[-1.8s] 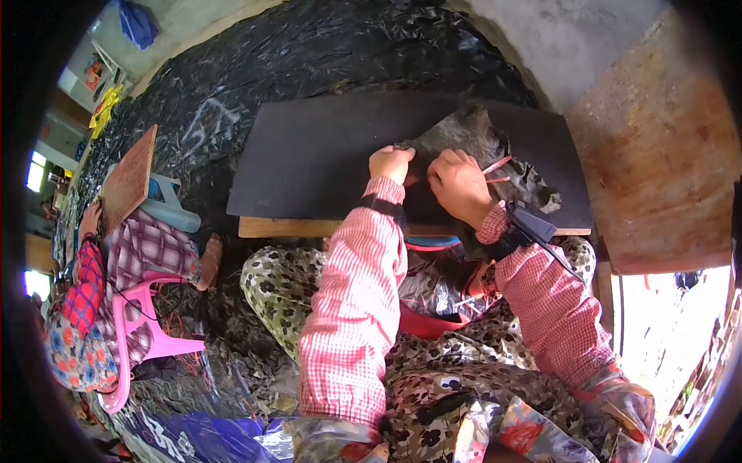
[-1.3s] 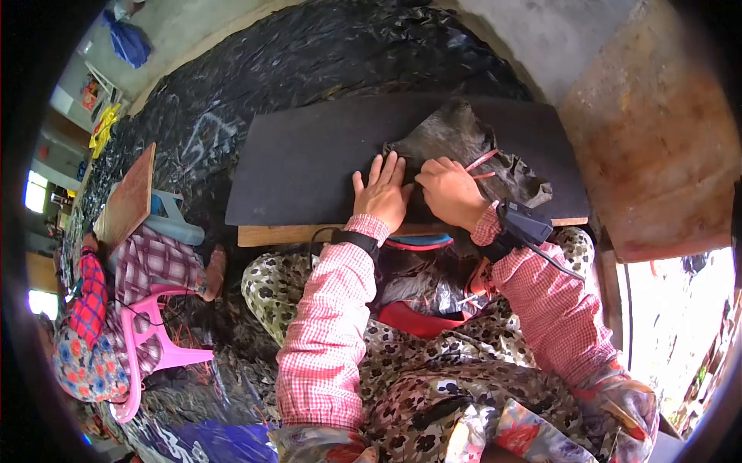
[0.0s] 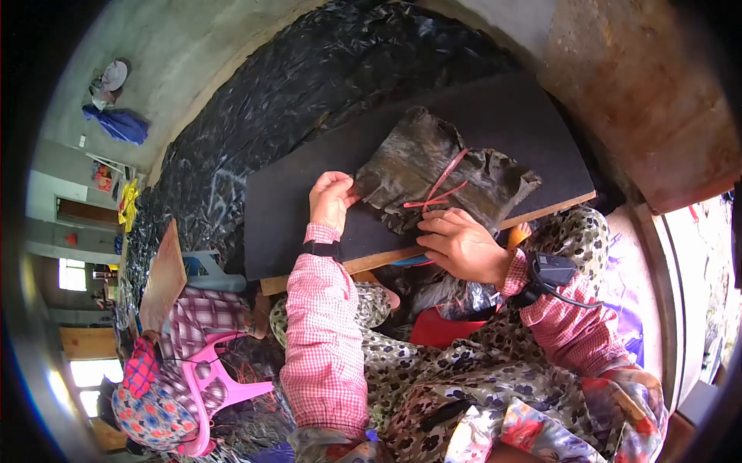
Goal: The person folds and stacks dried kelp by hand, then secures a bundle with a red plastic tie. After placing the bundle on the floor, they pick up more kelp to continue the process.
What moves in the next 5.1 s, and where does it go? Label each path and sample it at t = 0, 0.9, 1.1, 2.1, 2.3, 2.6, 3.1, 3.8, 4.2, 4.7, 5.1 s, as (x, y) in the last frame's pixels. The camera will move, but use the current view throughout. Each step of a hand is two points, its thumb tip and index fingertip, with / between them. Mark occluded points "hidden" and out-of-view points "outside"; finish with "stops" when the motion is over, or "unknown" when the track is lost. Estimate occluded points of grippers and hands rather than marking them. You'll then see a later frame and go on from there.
folded kelp bundle with red tie: (441, 179) (466, 183) (465, 180) (439, 203) (433, 219) (428, 224) (232, 436) outside outside (407, 420) (410, 422)
left hand: (346, 180)/(342, 175) (420, 198)/(408, 163) (458, 212)/(444, 174) (449, 255)/(448, 247) (441, 265)/(442, 251) (442, 246)/(446, 236) (261, 440)/(244, 422) outside outside (417, 422)/(416, 421) (418, 426)/(416, 425)
right hand: (433, 256)/(423, 240) (496, 190)/(507, 168) (485, 155)/(489, 149) (487, 216)/(493, 196) (485, 230)/(491, 213) (492, 229)/(495, 216) (506, 185)/(500, 178) (495, 171)/(502, 156) (496, 164)/(502, 150) (519, 187)/(522, 177) (523, 192)/(532, 184)

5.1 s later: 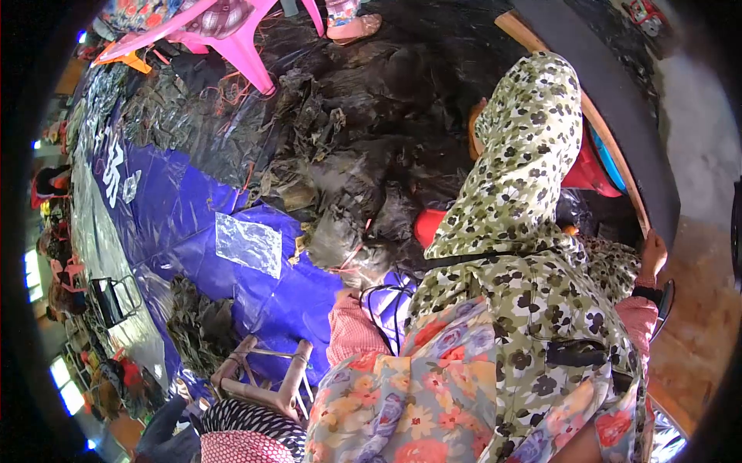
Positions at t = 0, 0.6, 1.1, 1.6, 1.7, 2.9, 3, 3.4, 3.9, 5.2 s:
folded kelp bundle with red tie: (366, 262) (356, 240) (356, 240) (356, 240) (356, 240) hidden hidden hidden hidden hidden
long dried kelp sheet: hidden (385, 95) (395, 78) (409, 24) outside (695, 68) hidden (668, 179) (650, 179) (629, 158)
left hand: (347, 273)/(345, 270) (409, 202)/(408, 194) (394, 85)/(379, 83) outside outside unknown
right hand: (652, 231)/(651, 235) (661, 252)/(661, 252) (660, 234)/(659, 235) (658, 214)/(658, 215) (658, 205)/(657, 205) unknown

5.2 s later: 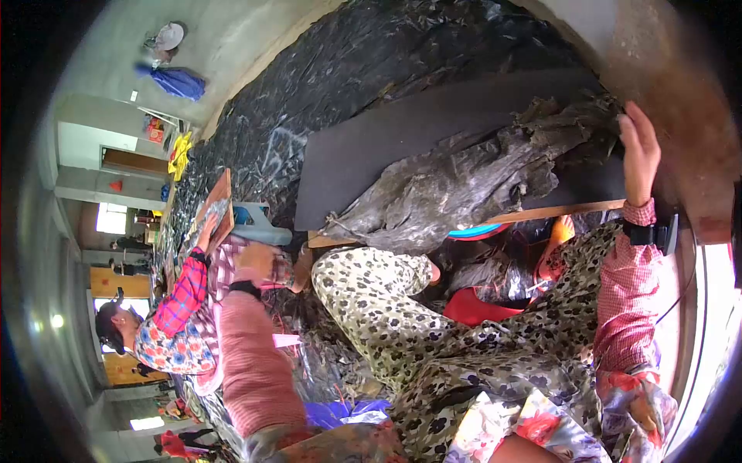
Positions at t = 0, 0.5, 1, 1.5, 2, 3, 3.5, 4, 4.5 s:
long dried kelp sheet: (470, 179) (512, 158) (527, 154) (532, 159) (501, 169) (594, 149) (504, 171) (480, 164) (479, 161)
left hand: (270, 257)/(269, 256) (382, 246)/(371, 211) (350, 206)/(344, 199) (375, 217)/(376, 203) (377, 199)/(359, 183) (470, 195)/(467, 153) (361, 180)/(354, 155) (250, 218)/(244, 213) (348, 167)/(348, 164)
right hand: (625, 120)/(629, 105) (618, 143)/(627, 121) (668, 140)/(668, 120) (647, 102)/(654, 99) (592, 133)/(596, 124) (708, 128)/(705, 119) (575, 126)/(572, 109) (534, 170)/(531, 150) (504, 200)/(500, 183)

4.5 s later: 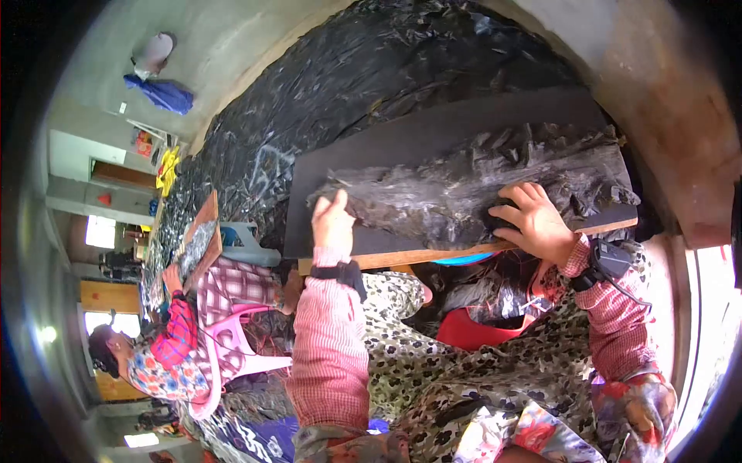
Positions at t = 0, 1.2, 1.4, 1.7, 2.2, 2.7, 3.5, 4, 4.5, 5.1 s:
long dried kelp sheet: (475, 188) (480, 194) (474, 193) (473, 193) (462, 194) (444, 204) (421, 209) (407, 211) (393, 214) (388, 214)
left hand: (340, 193)/(340, 190) (348, 204)/(344, 193) (350, 198)/(353, 195) (337, 189)/(338, 186) (269, 209)/(269, 206) (322, 252)/(322, 247) (335, 209)/(315, 199) (326, 204)/(316, 201) (316, 204)/(315, 201) (315, 206)/(314, 200)
right hand: (501, 228)/(498, 210) (496, 234)/(500, 218) (497, 230)/(500, 216) (497, 228)/(500, 215) (495, 223)/(497, 214) (490, 234)/(489, 216) (368, 176)/(371, 169) (339, 186)/(347, 176) (340, 198)/(337, 187) (334, 176)/(342, 171)

